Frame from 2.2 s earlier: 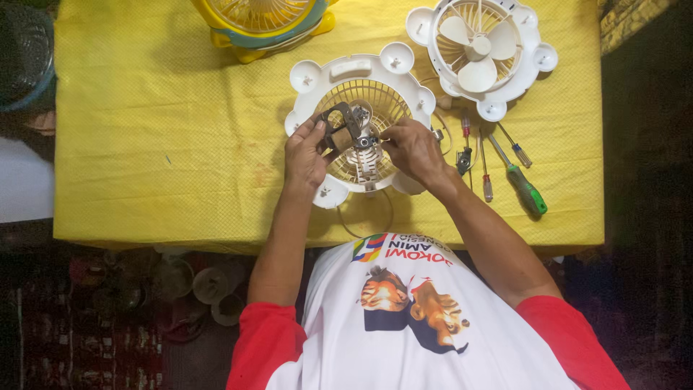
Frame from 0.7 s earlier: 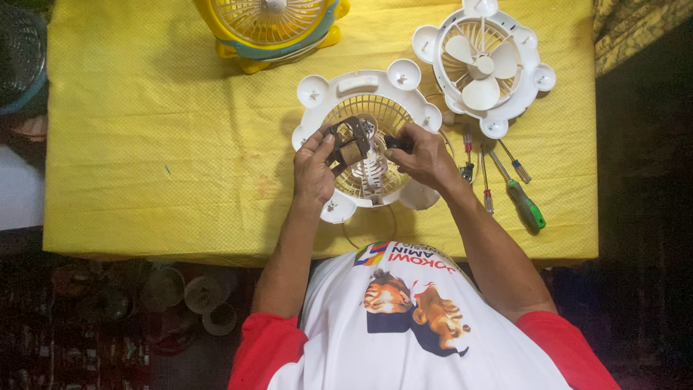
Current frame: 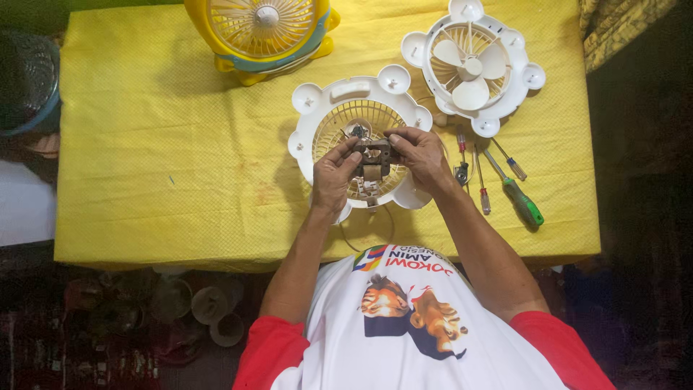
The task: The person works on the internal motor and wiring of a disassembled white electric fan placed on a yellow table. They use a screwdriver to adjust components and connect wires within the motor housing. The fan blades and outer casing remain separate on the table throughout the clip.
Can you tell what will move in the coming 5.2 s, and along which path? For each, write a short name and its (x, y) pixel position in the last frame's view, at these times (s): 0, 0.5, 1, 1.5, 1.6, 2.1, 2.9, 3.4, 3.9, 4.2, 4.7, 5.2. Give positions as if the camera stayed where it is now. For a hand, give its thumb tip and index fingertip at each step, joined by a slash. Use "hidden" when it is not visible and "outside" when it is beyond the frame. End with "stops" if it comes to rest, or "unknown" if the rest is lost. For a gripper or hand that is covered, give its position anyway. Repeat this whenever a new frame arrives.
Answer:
dark motor stator with brown coil: (372, 158) (371, 157) (367, 157) (370, 148) (373, 146) (361, 155) (360, 171) (364, 167) (362, 170) (362, 170) (361, 167) (357, 163)
black rear motor bearing bracket: (381, 143) (376, 139) (373, 143) (383, 137) (385, 136) (369, 149) (367, 169) (368, 164) (365, 165) (364, 164) (365, 161) (360, 156)
left hand: (358, 155)/(357, 138) (357, 156)/(356, 140) (351, 154)/(353, 139) (351, 145)/(344, 128) (354, 148)/(342, 132) (360, 158)/(352, 140) (356, 178)/(351, 150) (358, 182)/(353, 148) (359, 182)/(356, 147) (361, 183)/(357, 148) (357, 177)/(353, 146) (351, 171)/(346, 142)
right hand: (394, 137)/(386, 133) (390, 135)/(383, 133) (386, 139)/(380, 136) (385, 150)/(387, 131) (385, 151)/(390, 131) (384, 164)/(380, 151) (378, 177)/(374, 164) (383, 172)/(376, 159) (379, 171)/(373, 160) (378, 172)/(373, 158) (384, 166)/(375, 151) (376, 182)/(375, 157)

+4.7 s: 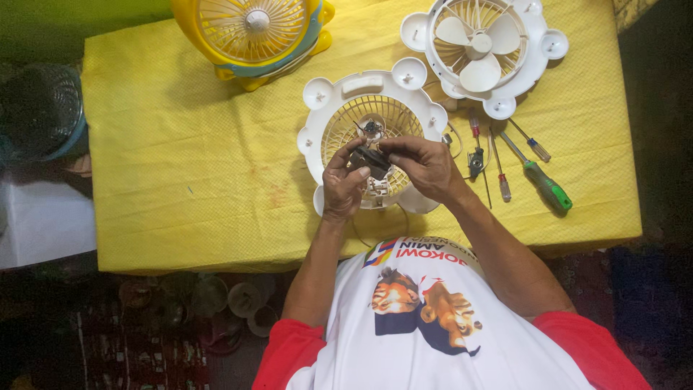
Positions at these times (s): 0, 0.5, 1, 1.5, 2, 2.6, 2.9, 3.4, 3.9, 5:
dark motor stator with brown coil: (369, 161) (364, 158) (365, 155) (363, 156) (363, 155) (379, 151) (382, 148) (383, 150) (389, 148) (392, 159)
black rear motor bearing bracket: (372, 155) (366, 150) (366, 147) (363, 149) (363, 149) (378, 146) (382, 141) (383, 140) (387, 139) (391, 151)
left hand: (365, 172)/(360, 140) (359, 166)/(352, 137) (358, 162)/(350, 136) (356, 164)/(349, 137) (358, 163)/(349, 135) (363, 153)/(363, 137) (368, 155)/(366, 132) (370, 150)/(373, 135) (373, 148)/(377, 135) (379, 159)/(381, 145)
right hand: (392, 158)/(381, 144) (384, 176)/(381, 150) (379, 173)/(379, 145) (378, 175)/(379, 150) (379, 173)/(382, 150) (397, 148)/(393, 135) (402, 139)/(394, 133) (403, 140)/(398, 133) (444, 142)/(435, 132) (508, 171)/(502, 162)

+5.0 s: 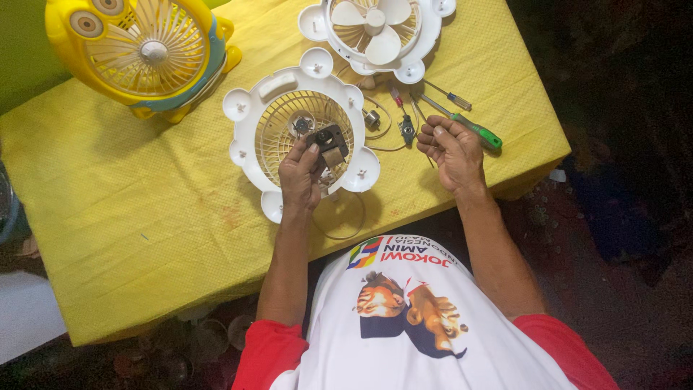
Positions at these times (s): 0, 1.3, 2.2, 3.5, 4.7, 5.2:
silver motor rotor with shaft: (371, 119) (371, 119) (371, 119) (400, 110) (319, 137) (314, 138)
right hand: (437, 128)/(430, 121) (424, 104)/(420, 97) (386, 111)/(387, 102) (399, 113)/(406, 88) (324, 150)/(318, 127) (318, 151)/(310, 141)

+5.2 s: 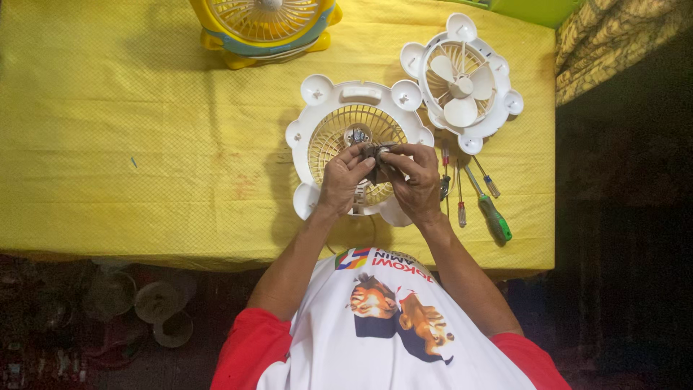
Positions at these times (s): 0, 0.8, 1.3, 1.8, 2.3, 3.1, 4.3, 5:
dark motor stator with brown coil: (376, 163) (382, 157) (380, 153) (381, 152) (383, 157) (396, 168) (395, 168) (388, 165)
silver motor rotor with shaft: (384, 154) (388, 152) (388, 151) (388, 150) (383, 151) (400, 161) (398, 160) (389, 155)
black front motor bearing bracket: (444, 186) (444, 186) (444, 186) (444, 186) (444, 186) (444, 186) (461, 173) (399, 164)
left hand: (370, 160)/(371, 145) (373, 160)/(372, 141) (373, 158)/(370, 137) (372, 155)/(369, 137) (370, 155)/(369, 139) (389, 162)/(387, 146) (385, 163)/(384, 151) (375, 160)/(378, 148)
right hand: (382, 167)/(384, 156) (390, 165)/(396, 159) (389, 161)/(394, 162) (385, 167)/(395, 161) (421, 155)/(424, 147) (457, 192)/(461, 190) (472, 185)/(475, 177) (419, 169)/(413, 164)

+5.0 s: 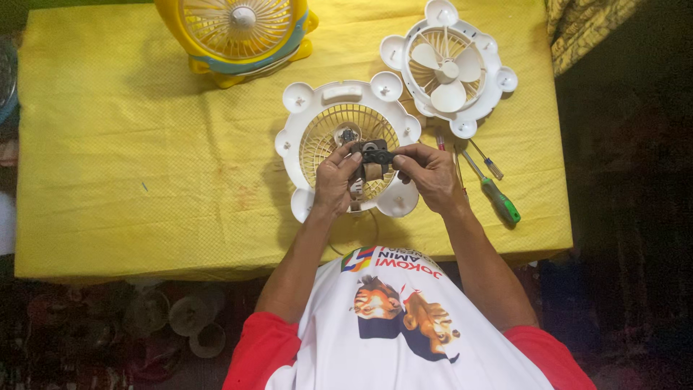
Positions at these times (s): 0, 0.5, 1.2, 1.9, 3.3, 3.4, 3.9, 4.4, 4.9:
silver motor rotor with shaft: (370, 149) (367, 151) hidden hidden (372, 167) (373, 166) (373, 179) stops
black front motor bearing bracket: (378, 157) (372, 157) (368, 156) (367, 152) (372, 161) (372, 163) (373, 179) stops
left hand: (358, 156)/(360, 144) (356, 158)/(358, 144) (357, 161)/(358, 146) (344, 155)/(357, 147) (365, 167)/(360, 138) (367, 173)/(359, 138) (369, 192)/(366, 154) (370, 194)/(369, 149) (373, 195)/(372, 153)
right hand: (398, 159)/(393, 154) (391, 158)/(385, 154) (387, 157)/(386, 150) (387, 158)/(385, 142) (384, 167)/(384, 143) (385, 170)/(384, 145) (386, 184)/(389, 146) (386, 184)/(387, 154) (389, 185)/(389, 155)

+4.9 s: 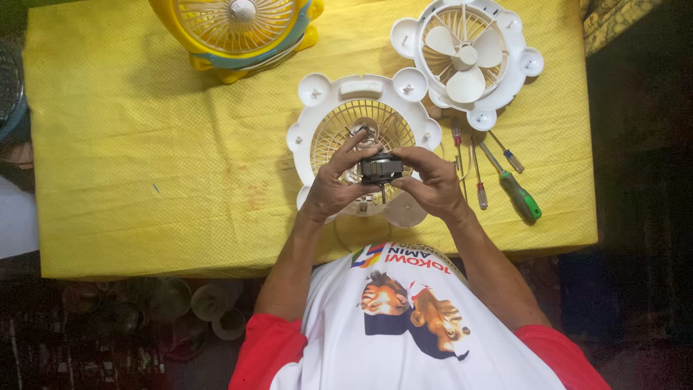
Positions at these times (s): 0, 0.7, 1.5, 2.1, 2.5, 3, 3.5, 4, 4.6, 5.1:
dark motor stator with brown coil: (381, 168) (396, 161) (414, 170) (410, 167) (410, 166) (410, 165) (410, 164) (408, 163) (404, 164) (402, 164)
black front motor bearing bracket: (382, 179) (396, 154) (416, 160) (412, 158) (412, 157) (411, 156) (412, 156) (409, 154) stops
small metal screw: hidden hidden (456, 168) (456, 168) (456, 168) (456, 168) (455, 164) (430, 157) (422, 160) (418, 166)
left hand: (379, 194)/(377, 151) (389, 161)/(388, 139) (413, 167)/(408, 147) (410, 166)/(403, 146) (409, 164)/(402, 147) (408, 162)/(402, 143) (409, 161)/(403, 143) (404, 161)/(402, 143) (403, 164)/(396, 143) (400, 167)/(393, 141)
right hand: (396, 184)/(395, 153) (423, 161)/(419, 147) (473, 178)/(473, 172) (454, 173)/(454, 159) (450, 175)/(450, 159) (455, 172)/(456, 166) (461, 163)/(462, 160) (436, 158)/(440, 152) (426, 164)/(431, 162) (420, 169)/(429, 166)

